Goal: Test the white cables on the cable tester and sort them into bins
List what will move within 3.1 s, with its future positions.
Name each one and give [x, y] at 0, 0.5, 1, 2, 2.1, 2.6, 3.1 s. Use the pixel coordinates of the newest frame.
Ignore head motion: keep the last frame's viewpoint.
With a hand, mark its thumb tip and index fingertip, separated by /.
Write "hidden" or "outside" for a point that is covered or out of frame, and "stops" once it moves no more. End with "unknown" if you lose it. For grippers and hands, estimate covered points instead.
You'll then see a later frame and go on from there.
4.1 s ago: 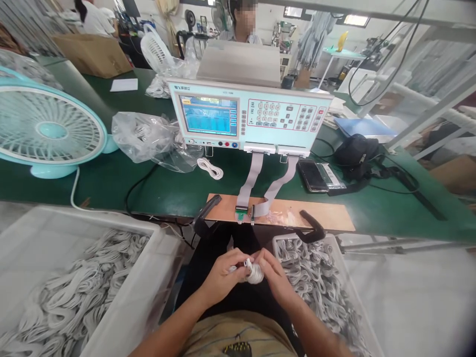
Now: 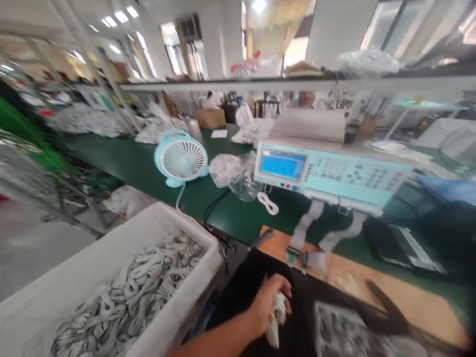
coiled white cable: [279, 306] [284, 323] [282, 322] [290, 326] [295, 310] [301, 304] [301, 303]
left hand: [282, 280]/[290, 294] [291, 305]/[297, 300] [286, 327]/[295, 296] [289, 301]/[280, 306] [290, 290]/[283, 293] [292, 300]/[297, 291] [293, 276]/[288, 291]

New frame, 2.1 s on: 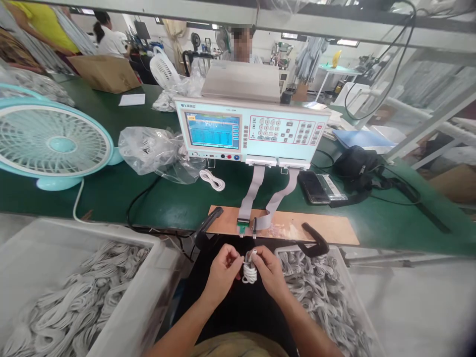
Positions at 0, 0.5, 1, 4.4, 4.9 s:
coiled white cable: [250, 272] [254, 265] [254, 263] [247, 254] [247, 255]
left hand: [243, 257]/[238, 262] [244, 266]/[250, 255] [245, 244]/[242, 259] unknown
right hand: [254, 254]/[252, 259] [254, 243]/[252, 250] [254, 240]/[253, 248] [254, 243]/[250, 252] unknown

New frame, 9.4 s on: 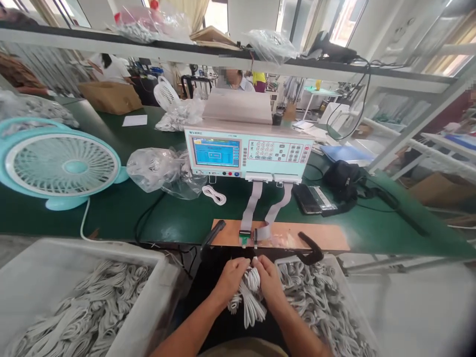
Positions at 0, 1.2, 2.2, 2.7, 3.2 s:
coiled white cable: [253, 280] [252, 270] [248, 266] stops
coiled white cable: [252, 307] [247, 293] hidden hidden hidden
bunch of coiled white cables: [235, 302] [232, 289] hidden hidden hidden
left hand: [250, 257]/[248, 271] [247, 253]/[246, 265] [245, 249]/[243, 260] [245, 248]/[244, 258] [248, 246]/[245, 259]
right hand: [253, 257]/[255, 267] [255, 248]/[253, 255] [253, 248]/[250, 254] [254, 247]/[249, 254] unknown

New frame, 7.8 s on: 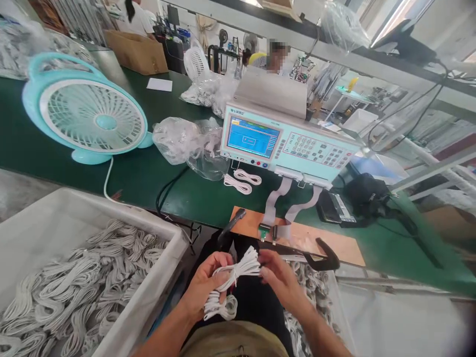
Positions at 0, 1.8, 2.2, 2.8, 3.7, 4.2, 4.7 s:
coiled white cable: [238, 270] [270, 288] [265, 288] [269, 290] [271, 266] [269, 264] [268, 264]
bunch of coiled white cables: [221, 306] hidden hidden hidden [249, 281] [253, 277] [254, 276]
left hand: [231, 272]/[225, 269] [264, 283]/[256, 282] [266, 279]/[265, 272] [269, 284]/[269, 285] [267, 252]/[264, 261] [266, 246]/[262, 258] [264, 245]/[261, 258]
right hand: [263, 272]/[259, 255] [276, 295]/[271, 287] [280, 282]/[274, 285] unknown

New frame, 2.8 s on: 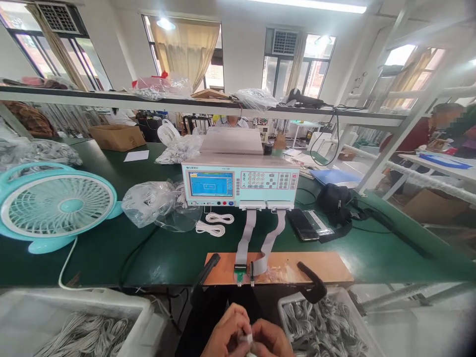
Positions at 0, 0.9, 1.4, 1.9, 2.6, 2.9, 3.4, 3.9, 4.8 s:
coiled white cable: [248, 349] [252, 314] [249, 312] [247, 313] [247, 299] [248, 300] [285, 334] hidden hidden
bunch of coiled white cables: hidden [228, 344] [231, 337] [233, 336] [235, 343] [236, 347] [237, 352] [247, 350] [249, 348]
left hand: [248, 340]/[248, 342] [244, 297]/[245, 310] [242, 289]/[241, 307] [240, 289]/[242, 307] [240, 282]/[239, 301] [240, 280]/[236, 301] [243, 295]/[246, 314] [243, 295]/[244, 309] [252, 316]/[248, 323]

